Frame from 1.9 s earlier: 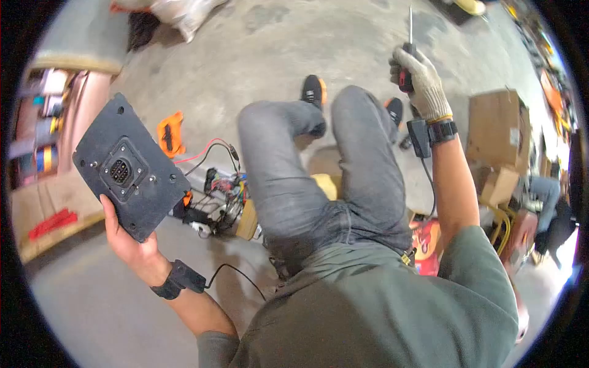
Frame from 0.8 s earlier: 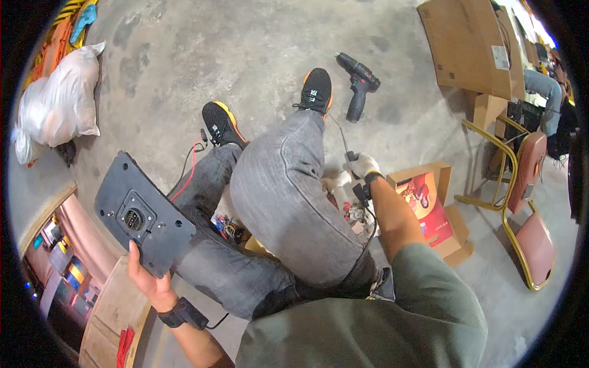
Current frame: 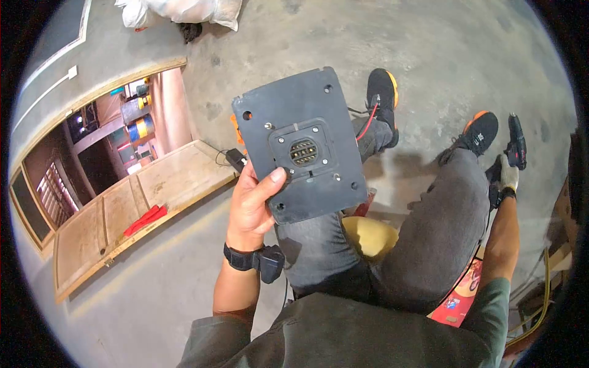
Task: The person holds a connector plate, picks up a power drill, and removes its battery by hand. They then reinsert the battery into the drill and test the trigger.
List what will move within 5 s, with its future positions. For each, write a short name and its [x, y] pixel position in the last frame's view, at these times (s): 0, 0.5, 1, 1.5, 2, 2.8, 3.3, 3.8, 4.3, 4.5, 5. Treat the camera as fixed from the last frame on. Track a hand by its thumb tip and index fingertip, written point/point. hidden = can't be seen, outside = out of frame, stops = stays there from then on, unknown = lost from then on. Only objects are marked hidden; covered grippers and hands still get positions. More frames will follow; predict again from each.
dark gray connector plate: [299, 147] [304, 134] [381, 78] [386, 80] [376, 64] stops
black cordless power drill: [515, 145] [515, 143] [484, 250] [446, 262] [480, 269] outside [367, 330] [362, 328] [360, 324] [370, 312] [377, 295]
left hand: [279, 173]/[279, 141] [277, 154]/[276, 131] [375, 72]/[373, 64] [369, 78]/[363, 68] [459, 103]/[457, 89] [369, 306]/[367, 328] [323, 258]/[322, 267] [329, 261]/[326, 273] [354, 266]/[353, 273] [351, 256]/[352, 261] [358, 232]/[358, 233]
right hand: [501, 154]/[504, 161] [508, 151]/[503, 154] [475, 249]/[471, 246] [436, 262]/[431, 261] [464, 273]/[462, 269] [381, 365]/[409, 354] [355, 316]/[367, 300] [384, 336]/[400, 301] [343, 307]/[366, 286] [353, 283]/[371, 266] [361, 259]/[375, 246]

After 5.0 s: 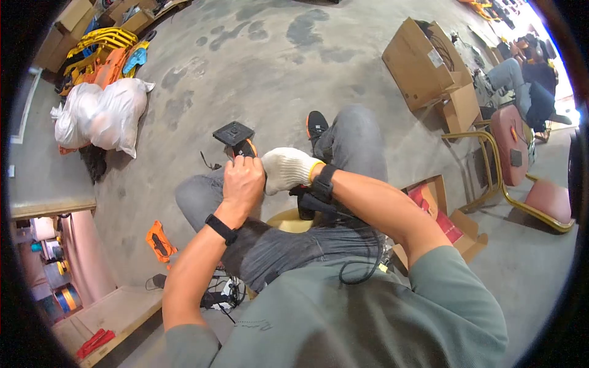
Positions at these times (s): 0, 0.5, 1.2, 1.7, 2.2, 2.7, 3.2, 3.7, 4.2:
black cordless power drill: [304, 201] [303, 204] [284, 201] [283, 190] stops
left hand: [252, 170]/[252, 169] [254, 179]/[255, 173] [282, 212]/[275, 193] [282, 192]/[274, 193] [287, 193]/[277, 184] [286, 190]/[277, 184] [286, 187]/[280, 185] [277, 192]/[274, 190] [273, 191]/[270, 194]
right hand: [268, 185]/[271, 175] [270, 189]/[272, 178] [288, 207]/[288, 195] [286, 194]/[287, 183] [288, 193]/[288, 180] [288, 192]/[288, 182] [289, 193]/[289, 183] stops

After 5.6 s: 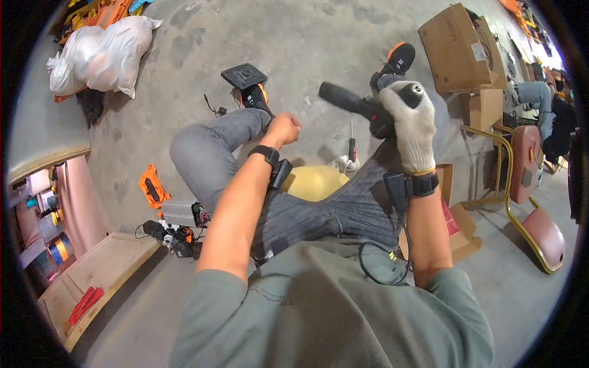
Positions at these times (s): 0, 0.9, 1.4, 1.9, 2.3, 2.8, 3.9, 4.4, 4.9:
black cordless power drill: [373, 109] [339, 120] [303, 145] [320, 153] [325, 145] [341, 145] [329, 180] [315, 163] [310, 146]
thin metal drill bit: hidden hidden hidden hidden hidden hidden [343, 159] [297, 116] [257, 134]
left hand: [299, 129]/[297, 127] [346, 140]/[341, 110] [311, 140]/[305, 136] [328, 141]/[320, 150] [330, 138]/[324, 146] [355, 141]/[341, 139] [343, 197]/[333, 170] [325, 161]/[319, 147] [278, 152]/[277, 135]
right hand: [387, 93]/[391, 91] [337, 94]/[342, 98] [441, 123]/[437, 123] [377, 180]/[381, 180] [374, 186]/[377, 186] [413, 136]/[415, 136] [351, 158]/[347, 145] [335, 168]/[339, 137] [313, 165]/[308, 131]

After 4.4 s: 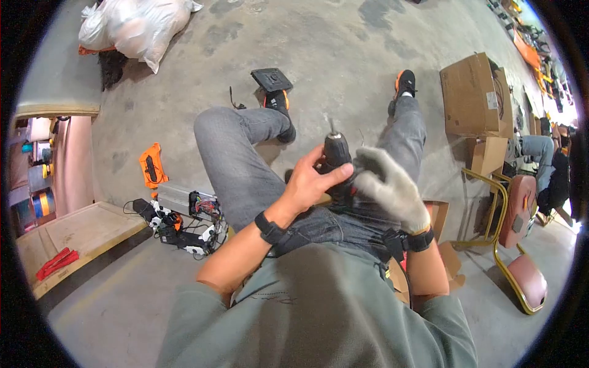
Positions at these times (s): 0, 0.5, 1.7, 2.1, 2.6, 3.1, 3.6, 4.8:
black cordless power drill: [339, 170] [338, 154] [319, 155] [310, 175] [316, 172] [336, 163] [335, 169] [334, 170]
thin metal drill bit: [331, 124] [291, 131] hidden hidden hidden [314, 159] hidden hidden
left hand: [350, 170]/[344, 157] [308, 152]/[307, 137] [304, 147]/[304, 146] [296, 186]/[295, 168] [301, 193]/[295, 177] [331, 170]/[322, 159] [314, 186]/[310, 166] [316, 182]/[310, 164]
right hand: [358, 177]/[364, 151] [337, 172]/[339, 140] [314, 167]/[320, 152] [311, 183]/[321, 168] [316, 180]/[322, 165] [333, 172]/[337, 154] [329, 181]/[333, 161] [329, 181]/[332, 161]

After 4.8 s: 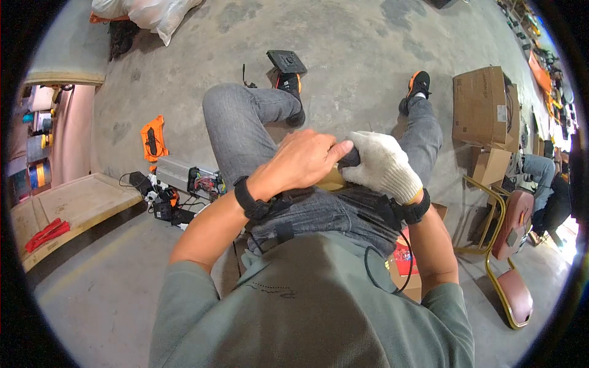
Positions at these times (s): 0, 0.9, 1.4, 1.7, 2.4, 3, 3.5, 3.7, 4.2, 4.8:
black cordless power drill: [350, 156] [348, 154] [350, 153] [350, 153] [360, 173] [352, 168] [353, 170] [352, 171] [348, 151] [347, 164]
left hand: [331, 166]/[326, 148] [344, 158]/[335, 145] [350, 162]/[345, 138] [330, 169]/[330, 145] [350, 128]/[347, 127] [341, 121]/[336, 119] [332, 132]/[333, 128] [333, 133]/[331, 131] [323, 142]/[325, 128] [337, 156]/[320, 149]
right hand: [345, 166]/[349, 146] [347, 165]/[350, 147] [345, 166]/[349, 146] [346, 166]/[350, 147] [349, 153]/[356, 137] [335, 147]/[341, 135] [339, 147]/[346, 139] [340, 147]/[345, 141] [342, 149]/[344, 138] [335, 161]/[334, 144]

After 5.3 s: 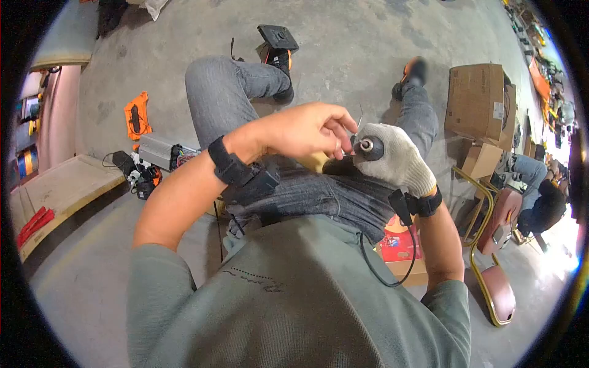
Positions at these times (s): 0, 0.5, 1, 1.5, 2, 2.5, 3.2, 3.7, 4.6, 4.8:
black cordless power drill: [369, 149] [335, 153] [334, 145] [326, 143] [328, 143] [329, 140] [329, 141] [333, 141] [330, 139] [335, 138]
left hand: [346, 148]/[352, 135] [337, 174]/[315, 178] [318, 148]/[317, 135] [332, 155]/[317, 152] [326, 159]/[331, 127] [332, 152]/[325, 121] [330, 156]/[333, 125] [320, 149]/[315, 131] [336, 151]/[327, 135] [333, 141]/[327, 121]
right hand: [360, 160]/[361, 142] [330, 165]/[330, 139] [330, 151]/[340, 135] [323, 156]/[336, 138] [324, 154]/[338, 136] [328, 149]/[340, 134] [324, 154]/[339, 136] [332, 149]/[343, 135] [334, 149]/[344, 135] [337, 148]/[346, 134]

